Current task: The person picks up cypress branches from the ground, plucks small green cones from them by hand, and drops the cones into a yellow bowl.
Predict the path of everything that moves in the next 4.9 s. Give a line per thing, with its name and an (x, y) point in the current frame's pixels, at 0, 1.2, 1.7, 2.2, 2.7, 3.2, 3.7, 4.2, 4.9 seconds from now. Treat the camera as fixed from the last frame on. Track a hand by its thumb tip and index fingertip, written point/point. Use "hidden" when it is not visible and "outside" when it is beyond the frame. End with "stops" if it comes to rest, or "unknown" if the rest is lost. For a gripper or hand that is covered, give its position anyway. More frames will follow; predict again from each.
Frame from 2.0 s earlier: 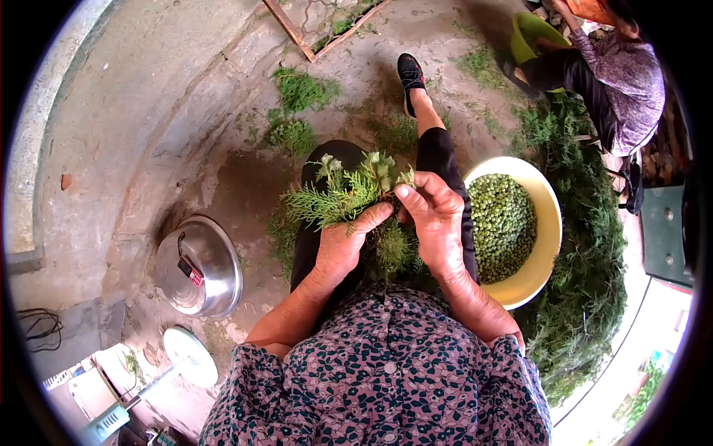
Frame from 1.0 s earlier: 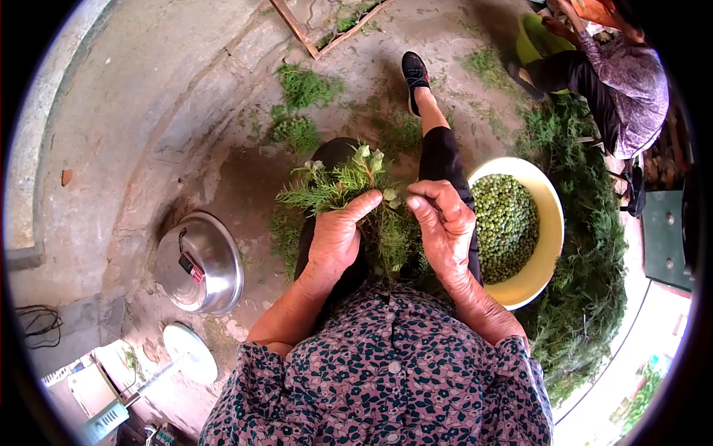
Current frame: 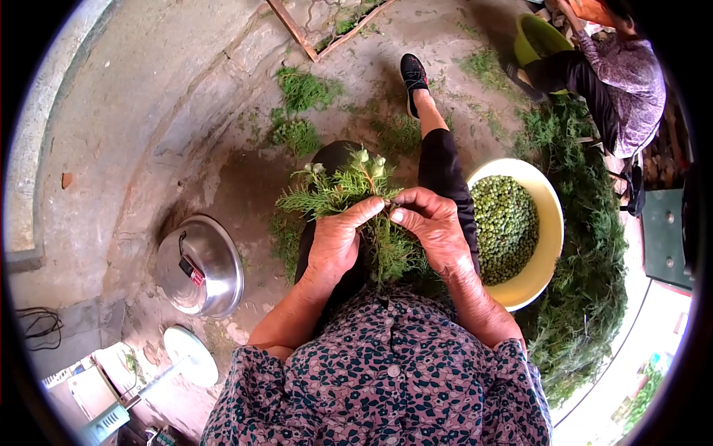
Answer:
green cypress branch: (359, 198) (383, 185) (389, 190) (405, 195) (431, 205) (432, 216) (423, 215) (425, 217) (419, 220)
left hand: (377, 203)/(369, 183) (394, 191)/(390, 171) (375, 182)/(373, 156) (369, 187)/(374, 179) (396, 179)/(406, 173) (429, 203)/(432, 200) (428, 208)/(423, 210) (428, 211)/(428, 217) (426, 217)/(425, 220)
right hand: (394, 215)/(392, 201) (417, 208)/(425, 198) (412, 210)/(419, 202) (433, 197)/(438, 199) (454, 216)/(460, 224) (446, 205)/(446, 189) (440, 205)/(435, 204) (466, 195)/(452, 195) (452, 204)/(437, 198)

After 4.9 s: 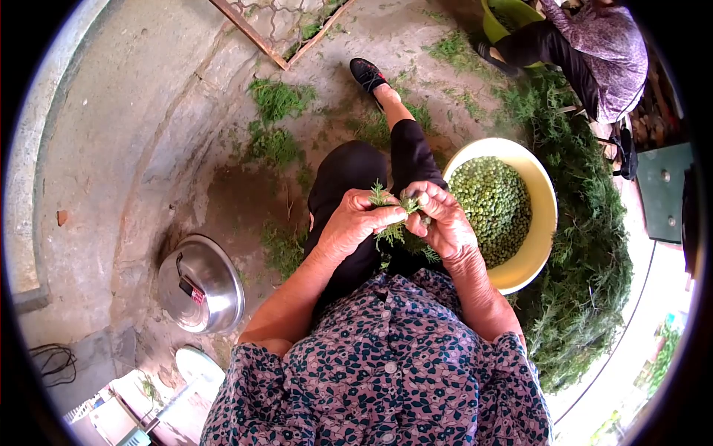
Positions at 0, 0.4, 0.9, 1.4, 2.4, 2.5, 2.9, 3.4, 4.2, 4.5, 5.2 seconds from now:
green cypress branch: (393, 214) (396, 217) (405, 221) (428, 219) (446, 211) (445, 211) (438, 214) (427, 234) (419, 239) (417, 238) (412, 235)
left hand: (400, 210)/(401, 213) (405, 210)/(403, 213) (407, 207)/(400, 210) (402, 208)/(404, 207) (439, 229)/(440, 220) (442, 231)/(441, 219) (438, 229)/(429, 221) (429, 237)/(421, 233) (425, 235)/(427, 232) (426, 236)/(428, 235) (419, 221)/(424, 220)
right hand: (425, 193)/(409, 189) (415, 199)/(404, 194) (415, 203)/(419, 193) (489, 175)/(482, 169) (466, 213)/(460, 206) (463, 212)/(456, 206) (451, 219)/(450, 203) (442, 208)/(435, 210) (436, 208)/(426, 211) (437, 200)/(424, 212) (446, 211)/(431, 203)

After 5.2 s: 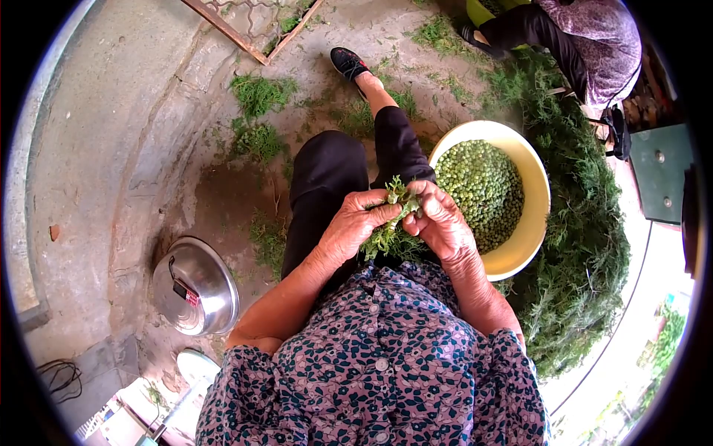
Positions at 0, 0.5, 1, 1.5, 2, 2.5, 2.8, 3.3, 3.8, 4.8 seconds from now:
green cypress branch: (393, 223) (392, 224) (389, 226) (390, 224) (397, 224) (395, 224) (396, 220) (395, 223) (386, 225) (381, 240)
left hand: (400, 208)/(406, 207) (397, 207)/(401, 205) (392, 206)/(398, 204) (393, 205)/(399, 205) (393, 201)/(398, 201) (397, 211)/(394, 213) (388, 199)/(394, 202) (386, 208)/(390, 209) (381, 219)/(380, 201) (374, 222)/(378, 217)
right hand: (427, 196)/(412, 189) (413, 208)/(405, 190) (413, 208)/(412, 192) (419, 204)/(416, 190) (452, 180)/(442, 171) (404, 197)/(404, 196) (486, 182)/(488, 173) (423, 204)/(414, 175) (391, 214)/(393, 191) (378, 236)/(373, 196)

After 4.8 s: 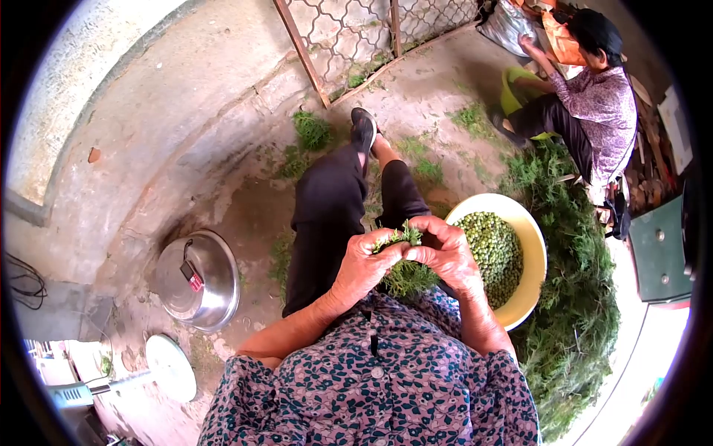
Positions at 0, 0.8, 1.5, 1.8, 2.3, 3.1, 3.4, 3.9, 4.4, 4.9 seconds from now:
green cypress branch: (404, 262) (409, 261) (396, 248) (397, 244) (394, 238) (402, 221) (393, 219) (395, 222) stops
left hand: (403, 246)/(405, 244) (410, 240)/(412, 239) (370, 210)/(372, 213) (376, 207)/(379, 211) (378, 212)/(379, 215) (401, 233)/(401, 216) (407, 242)/(404, 235) (402, 245)/(400, 247) (400, 241)/(405, 241) (401, 245)/(402, 249)
right hand: (405, 256)/(405, 226) (428, 235)/(422, 228) (480, 252)/(482, 248) (431, 240)/(431, 242) (422, 244)/(426, 225) (430, 240)/(432, 229) (418, 243)/(418, 232) (409, 241)/(409, 240) (424, 233)/(419, 229) (407, 243)/(404, 232)

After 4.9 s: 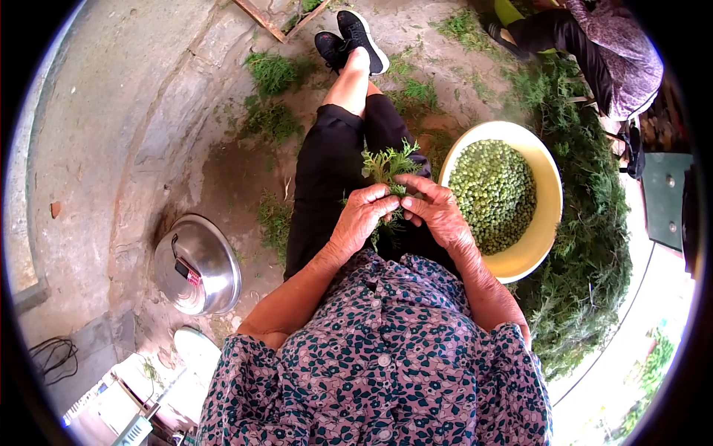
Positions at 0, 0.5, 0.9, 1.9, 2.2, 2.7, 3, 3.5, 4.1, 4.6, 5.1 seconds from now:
green cypress branch: (390, 178) (395, 181) (403, 184) (404, 185) (407, 191) (322, 161) (299, 165) (308, 171) (398, 114) (385, 120) (365, 167)
left hand: (396, 202)/(398, 206) (396, 197)/(402, 200) (397, 196)/(405, 195) (392, 185)/(392, 178) (402, 192)/(402, 186) (286, 152)/(302, 144) (255, 161)/(272, 149) (270, 164)/(278, 149) (361, 185)/(371, 188) (374, 212)/(379, 210) (334, 152)/(343, 144)
right hand: (403, 200)/(398, 185) (414, 196)/(406, 189) (417, 195)/(411, 189) (484, 184)/(483, 176) (487, 191)/(487, 183) (434, 175)/(433, 156) (414, 175)/(411, 151) (382, 176)/(372, 160) (425, 141)/(420, 135) (423, 148)/(416, 147) (401, 174)/(388, 177)

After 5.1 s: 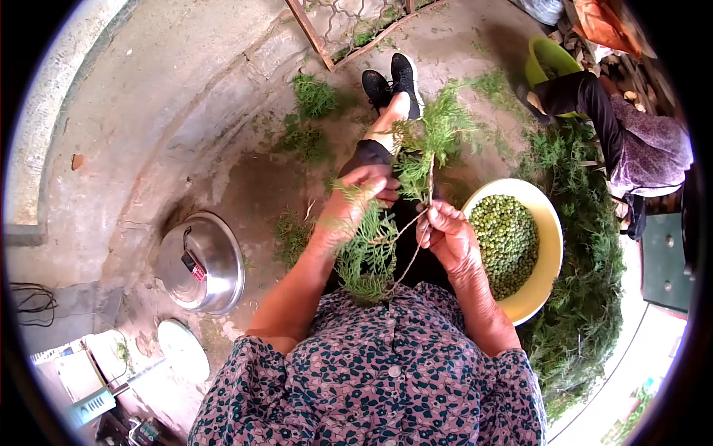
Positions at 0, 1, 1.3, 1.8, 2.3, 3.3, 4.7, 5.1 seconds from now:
green cypress branch: (403, 195) (378, 197) (381, 201) (381, 209) (379, 206) (390, 203) (406, 184) (454, 196)
left hand: (381, 176)/(388, 172) (369, 189)/(386, 193) (380, 189)/(389, 189) (391, 197)/(397, 193) (388, 199)/(392, 201) (384, 207)/(395, 200) (353, 203)/(365, 192) (358, 196)/(363, 193)
right hand: (434, 207)/(420, 207) (411, 216)/(402, 220) (416, 214)/(408, 216) (409, 227)/(402, 215) (408, 221)/(407, 224) (417, 218)/(409, 220) (428, 214)/(425, 218) (493, 218)/(489, 218)

